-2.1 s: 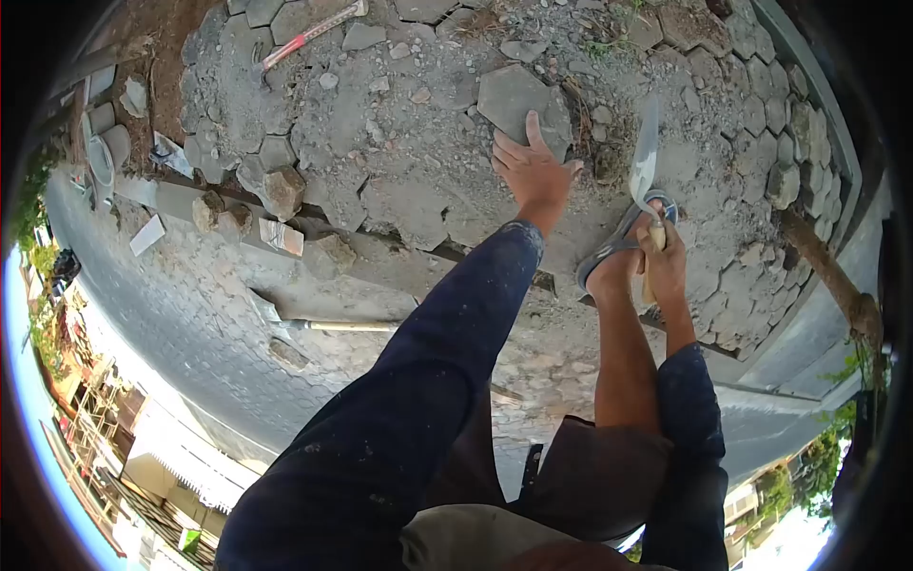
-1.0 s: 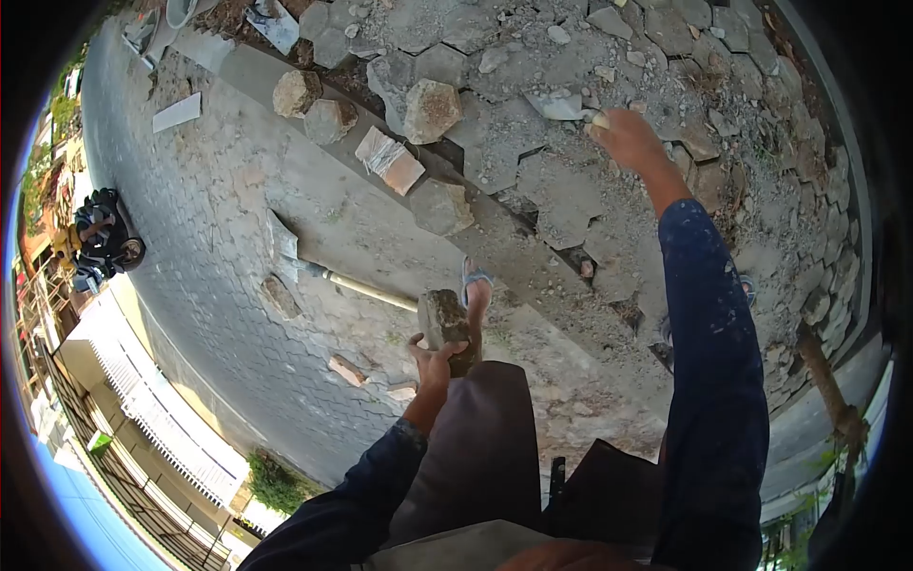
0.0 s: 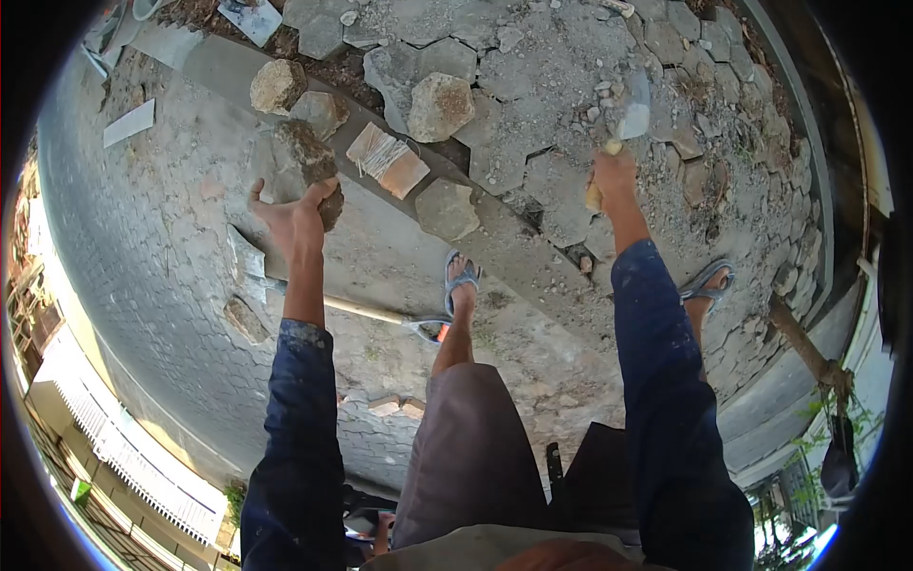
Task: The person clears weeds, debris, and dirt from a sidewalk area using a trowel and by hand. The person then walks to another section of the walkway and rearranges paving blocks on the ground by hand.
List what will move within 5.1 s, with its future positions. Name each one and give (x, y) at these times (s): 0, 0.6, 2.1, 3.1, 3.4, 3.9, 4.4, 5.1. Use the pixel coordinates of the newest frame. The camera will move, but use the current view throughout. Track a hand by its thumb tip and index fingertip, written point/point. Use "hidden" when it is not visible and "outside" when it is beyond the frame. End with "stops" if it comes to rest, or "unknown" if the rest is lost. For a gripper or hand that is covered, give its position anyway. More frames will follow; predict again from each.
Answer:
steel trowel with wooden handle: (628, 126) (530, 50) (668, 114) (604, 161) (661, 190) (702, 215) (672, 245) (684, 283)
hexagonal paving block: (297, 171) (298, 114) (301, 111) (300, 113) (299, 115) (287, 117) (293, 113) (300, 121)
left hand: (328, 181)/(265, 184) (342, 133)/(272, 106) (348, 131)/(270, 108) (342, 132)/(266, 107) (343, 135)/(266, 108) (323, 141)/(264, 108) (333, 136)/(273, 111) (334, 167)/(268, 155)
right hand: (593, 150)/(602, 153) (538, 105)/(551, 90) (682, 142)/(682, 164) (619, 200)/(627, 212) (661, 224)/(658, 239) (699, 239)/(686, 251) (677, 269)/(673, 280) (674, 295)/(665, 304)

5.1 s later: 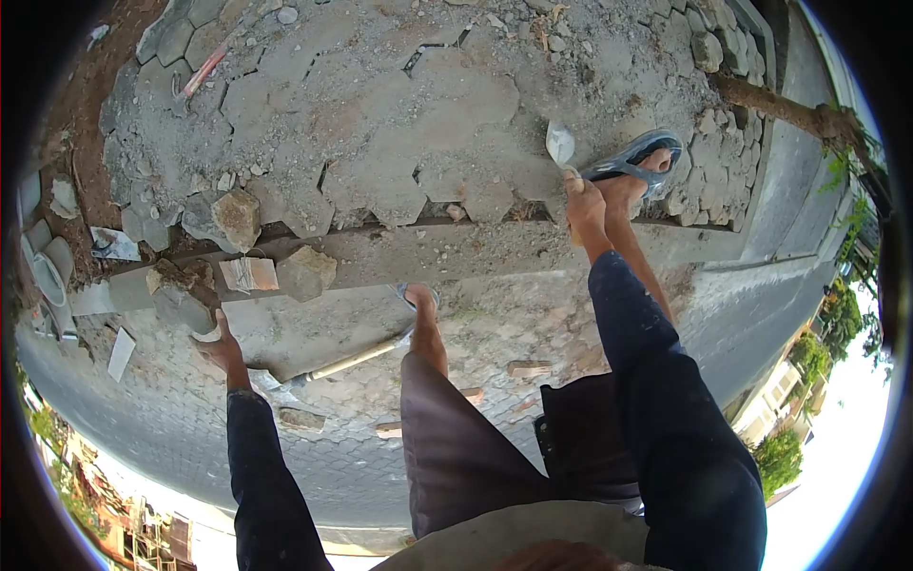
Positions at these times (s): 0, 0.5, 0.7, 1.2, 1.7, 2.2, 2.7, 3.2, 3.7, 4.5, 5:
steel trowel with wooden handle: (562, 151) (498, 32) (596, 42) (595, 109) (662, 61) (656, 50) (683, 101) (709, 103) (696, 100) (732, 108) (678, 59)
left hand: (221, 312)/(187, 335) (454, 401)/(418, 392) (473, 396)/(433, 386) (486, 333)/(451, 317) (725, 72)/(686, 30) outside outside outside (572, 75)/(575, 44) (561, 75)/(565, 56) (562, 69)/(565, 55)
right hand: (557, 173)/(561, 186) (510, 55)/(524, 62) (597, 46)/(596, 63) (622, 130)/(624, 129) (683, 90)/(682, 96) (681, 78)/(682, 81) (700, 125)/(702, 135) (702, 130)/(706, 140) (682, 113)/(690, 116) (714, 111)/(717, 119) (652, 58)/(659, 64)

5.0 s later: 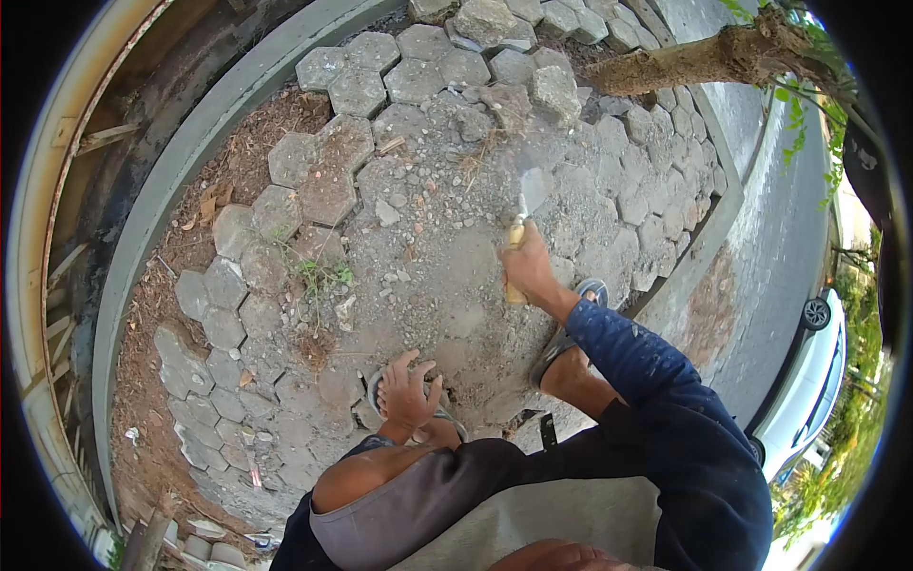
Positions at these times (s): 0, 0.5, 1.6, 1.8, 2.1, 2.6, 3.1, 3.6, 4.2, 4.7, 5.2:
steel trowel with wooden handle: (528, 200) (513, 138) (441, 115) (425, 81) (311, 197) (472, 124) (468, 171) (420, 233) (394, 244) (342, 244) (299, 308)
left hand: (438, 379)/(431, 363) (433, 378)/(429, 364) (424, 381)/(423, 366) (425, 381)/(424, 367) (425, 381)/(424, 367) (423, 380)/(422, 366) (422, 380)/(422, 366) (420, 382)/(415, 362) (260, 266)/(227, 257) (272, 372)/(254, 368) (304, 425)/(281, 427)
right hand: (502, 247)/(515, 233) (503, 185)/(518, 170) (466, 178)/(467, 151) (444, 127)/(446, 107) (356, 242)/(346, 219) (487, 175)/(489, 154) (476, 238)/(483, 214) (441, 298)/(447, 274) (416, 308)/(421, 284) (391, 297)/(379, 267) (353, 348)/(336, 319)

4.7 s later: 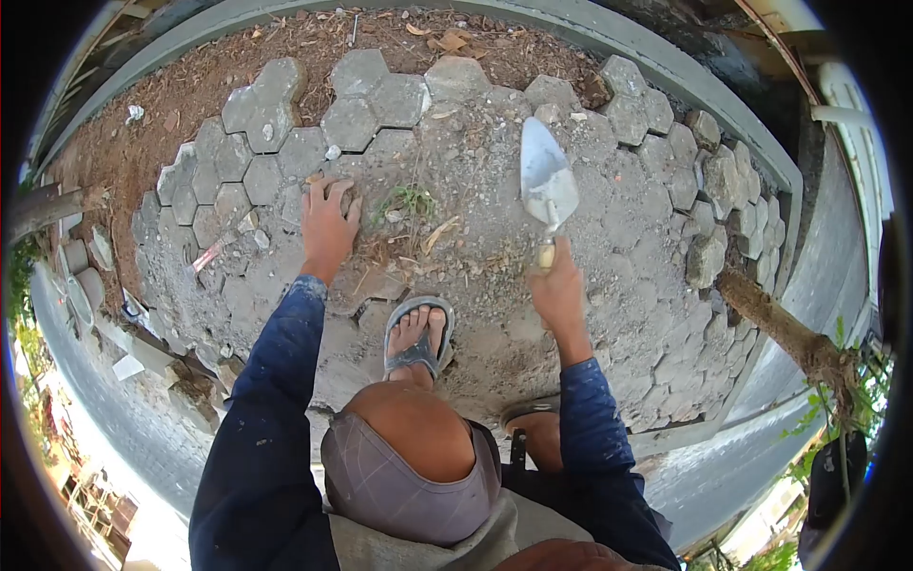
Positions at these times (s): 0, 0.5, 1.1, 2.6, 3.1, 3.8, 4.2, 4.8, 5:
steel trowel with wooden handle: (549, 197) (467, 194) (404, 208) (335, 205) (294, 254) (240, 218) (238, 132) (233, 177) (243, 145)
left hand: (358, 204)/(350, 184) (322, 272)/(301, 251) (268, 314)/(244, 324) (264, 318)/(246, 323) (281, 317)/(247, 322) (251, 307)/(233, 305) (248, 312)/(232, 311) (248, 320)/(231, 326) (269, 323)/(253, 338)
right hand: (538, 267)/(552, 241) (474, 268)/(485, 235) (412, 281)/(424, 251) (388, 251)/(386, 225) (313, 230)/(327, 207) (257, 183)/(264, 166) (271, 158)/(266, 137) (273, 190)/(266, 171) (277, 163)/(275, 139)

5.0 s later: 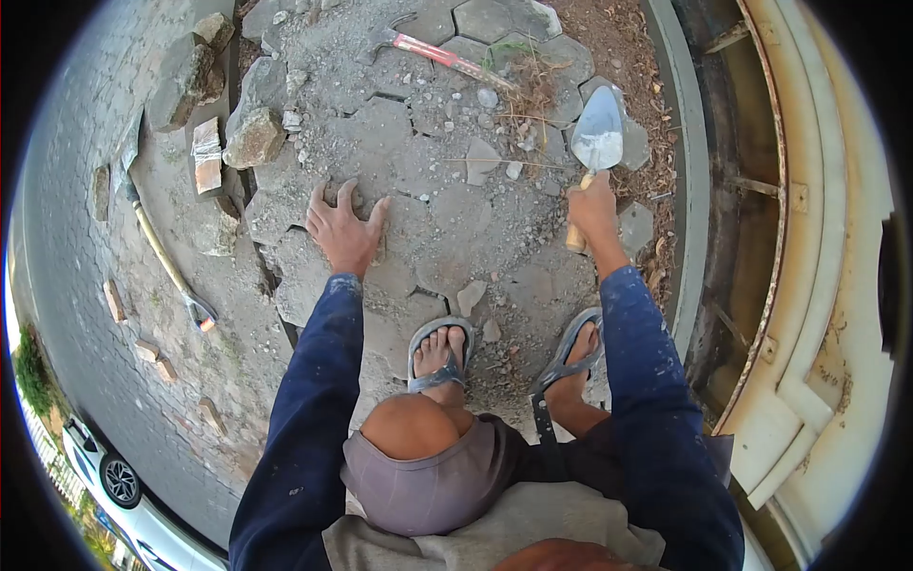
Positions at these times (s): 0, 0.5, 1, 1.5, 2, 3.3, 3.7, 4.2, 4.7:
steel trowel with wooden handle: (596, 148) (556, 122) (575, 133) (533, 115) (546, 268) (565, 279) (565, 279) (565, 279) (548, 249)
red-handled claw hammer: (438, 56) (438, 56) (438, 56) (438, 56) (438, 56) (438, 56) (438, 56) (438, 56) (347, 102)
clump of weeds and dry roots: (528, 80) (528, 80) (439, 117) (460, 294) (496, 251) (492, 271) (548, 236) (613, 194) (613, 194)
left hand: (383, 202)/(351, 181) (426, 252)/(392, 227) (458, 171)/(453, 152) (464, 318)/(458, 284) (534, 269)/(526, 255) (491, 288)/(490, 278) (581, 269)/(576, 247) (445, 160)/(416, 131) (347, 169)/(336, 159)
right hand: (576, 188)/(595, 178) (557, 166)/(565, 147) (575, 193)/(585, 171) (550, 174)/(553, 153) (581, 322)/(583, 289) (542, 281)/(525, 259) (579, 251)/(589, 249) (648, 204)/(661, 200) (573, 292)/(577, 266)

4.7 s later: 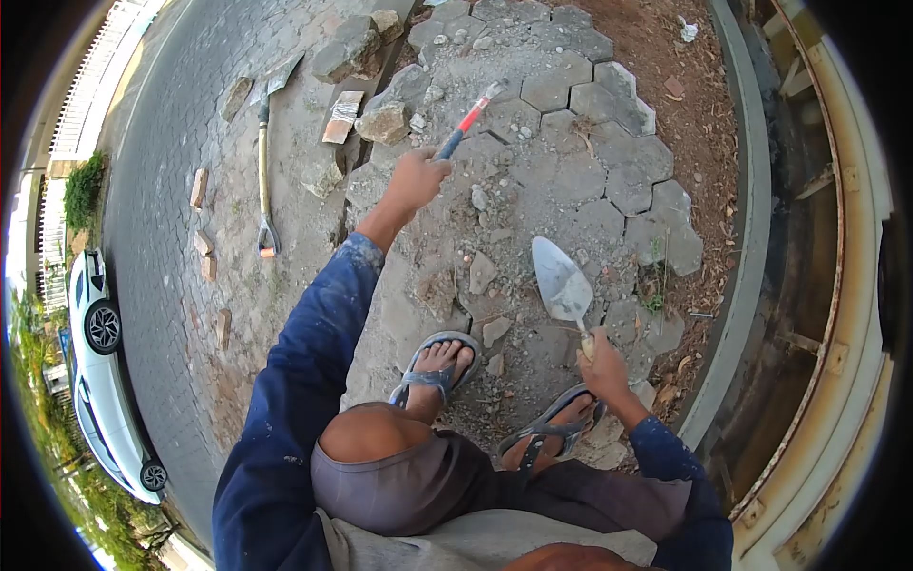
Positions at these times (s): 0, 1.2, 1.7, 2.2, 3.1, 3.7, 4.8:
steel trowel with wooden handle: (568, 297) (510, 27) (526, 30) (509, 72) (428, 81) (446, 147) (472, 142)
red-handled claw hammer: (464, 126) (366, 291) stops
broken tan concrete chunk: (382, 123) (382, 123) (382, 123) (388, 129) (350, 336) stops
left hand: (441, 168)/(437, 160) (377, 350)/(355, 323) (395, 152)/(367, 100) (398, 145)/(386, 106) (365, 337)/(333, 331) (366, 338)/(336, 334) (365, 339)/(341, 335)
right hand: (580, 357)/(593, 336) (534, 49)/(534, 42) (545, 68)/(544, 50) (536, 122)/(537, 97) (459, 126)/(462, 107) (450, 166)/(456, 166) (477, 166)/(482, 171)

